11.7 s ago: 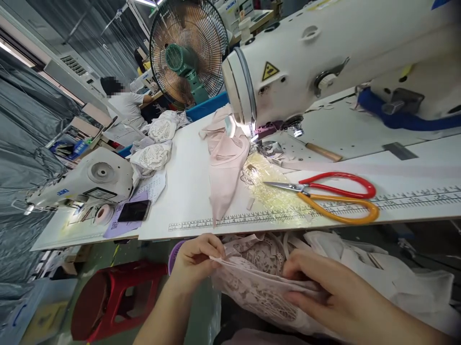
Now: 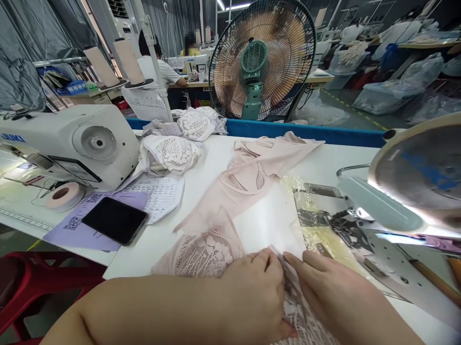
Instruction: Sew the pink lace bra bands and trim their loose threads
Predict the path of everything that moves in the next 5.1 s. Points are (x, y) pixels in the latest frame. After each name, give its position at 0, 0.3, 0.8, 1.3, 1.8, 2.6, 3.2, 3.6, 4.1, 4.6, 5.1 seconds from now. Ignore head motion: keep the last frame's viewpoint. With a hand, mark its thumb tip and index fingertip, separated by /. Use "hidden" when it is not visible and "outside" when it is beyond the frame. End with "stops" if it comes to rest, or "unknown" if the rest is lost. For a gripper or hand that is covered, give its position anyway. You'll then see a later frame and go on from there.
pink lace bra: (288, 302) (290, 306) (295, 306) (298, 322) (294, 325) outside outside (291, 341) (297, 343) (295, 344) outside
flat grey metal strip: (281, 256) (275, 247) (302, 265) (294, 256) (364, 318) (301, 288) (315, 295) (304, 284) (353, 319) (334, 305) (333, 300)
left hand: (302, 337)/(284, 269) (302, 336)/(283, 272) (302, 337)/(282, 269) (303, 341)/(292, 277) (295, 340)/(290, 277) outside/(296, 285) outside/(296, 287) unknown
right hand: (300, 268)/(289, 272) (288, 259)/(278, 254) (316, 275)/(296, 267) (306, 272)/(290, 271) (337, 304)/(340, 322) (298, 276)/(279, 265) (314, 289)/(291, 272) (296, 279)/(283, 274) (337, 305)/(314, 298) (322, 297)/(301, 290) (313, 288)/(292, 279)

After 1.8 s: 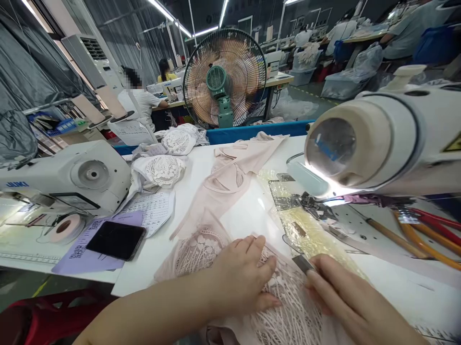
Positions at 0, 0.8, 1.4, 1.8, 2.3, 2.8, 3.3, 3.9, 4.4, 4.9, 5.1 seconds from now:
pink lace bra: (281, 297) (277, 318) (283, 316) (283, 314) (287, 313) (285, 314) (285, 316) (286, 315) (286, 314) (277, 328) (294, 329)
flat grey metal strip: (303, 265) (265, 246) (274, 250) (264, 245) (292, 260) (278, 255) (273, 251) (270, 249) (287, 262) (315, 291) (298, 273)
left hand: (282, 309)/(274, 258) outside/(279, 263) outside/(280, 265) unknown
right hand: (307, 269)/(313, 284) (278, 255)/(265, 250) (293, 263)/(276, 254) (280, 259)/(270, 257) (312, 272)/(296, 271) (301, 268)/(285, 267) (292, 262)/(276, 259) (288, 261)/(274, 257) (310, 274)/(295, 276) (322, 291)/(322, 310) (307, 280)/(309, 293)

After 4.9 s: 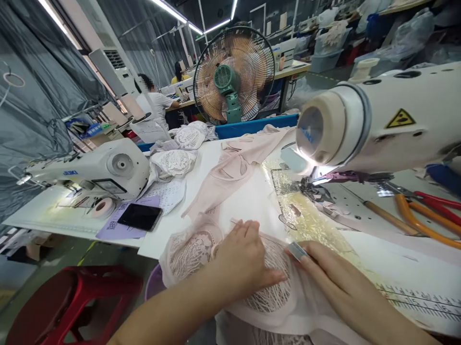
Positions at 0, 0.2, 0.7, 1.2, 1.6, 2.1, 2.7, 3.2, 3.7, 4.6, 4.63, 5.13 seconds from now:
pink lace bra: (267, 283) (281, 285) (284, 286) (283, 285) (285, 284) (284, 283) (276, 283) (293, 289) (279, 288) (281, 286) (281, 286) (271, 287)
flat grey metal strip: (297, 251) (286, 241) (266, 235) (267, 234) (272, 239) (272, 239) (295, 249) (280, 247) (267, 245) (274, 247) (276, 248) (288, 267)
left hand: (289, 281)/(262, 242) (295, 286)/(271, 242) (301, 301)/(280, 246) (302, 302)/(283, 246) (301, 305)/(283, 246) (300, 302)/(285, 245) (287, 305)/(277, 251) (305, 302)/(273, 249) (296, 308)/(274, 250) (296, 308)/(275, 251) (296, 309)/(275, 251) (273, 301)/(263, 251)
right hand: (301, 250)/(302, 266) (292, 244)/(295, 256) (282, 242)/(274, 245) (283, 240)/(272, 240) (289, 247)/(280, 251) (292, 247)/(281, 253) (304, 245)/(313, 263) unknown

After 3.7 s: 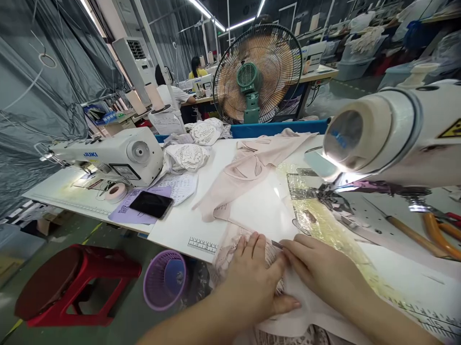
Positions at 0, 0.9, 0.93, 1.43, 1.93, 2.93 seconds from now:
pink lace bra: (288, 287) (289, 287) (289, 287) (278, 286) (269, 286) (284, 283)
flat grey metal strip: (278, 245) (285, 248) (287, 249) (301, 268) (285, 254) (367, 267)
left hand: (305, 309)/(285, 251) (304, 310)/(285, 252) (304, 310)/(286, 252) (280, 299)/(273, 251) (258, 285)/(260, 245) (277, 289)/(272, 255)
right hand: (289, 248)/(283, 253) (302, 257)/(292, 261) (304, 258)/(293, 262) (300, 264)/(314, 286) (292, 254)/(286, 263) (373, 256)/(393, 287)

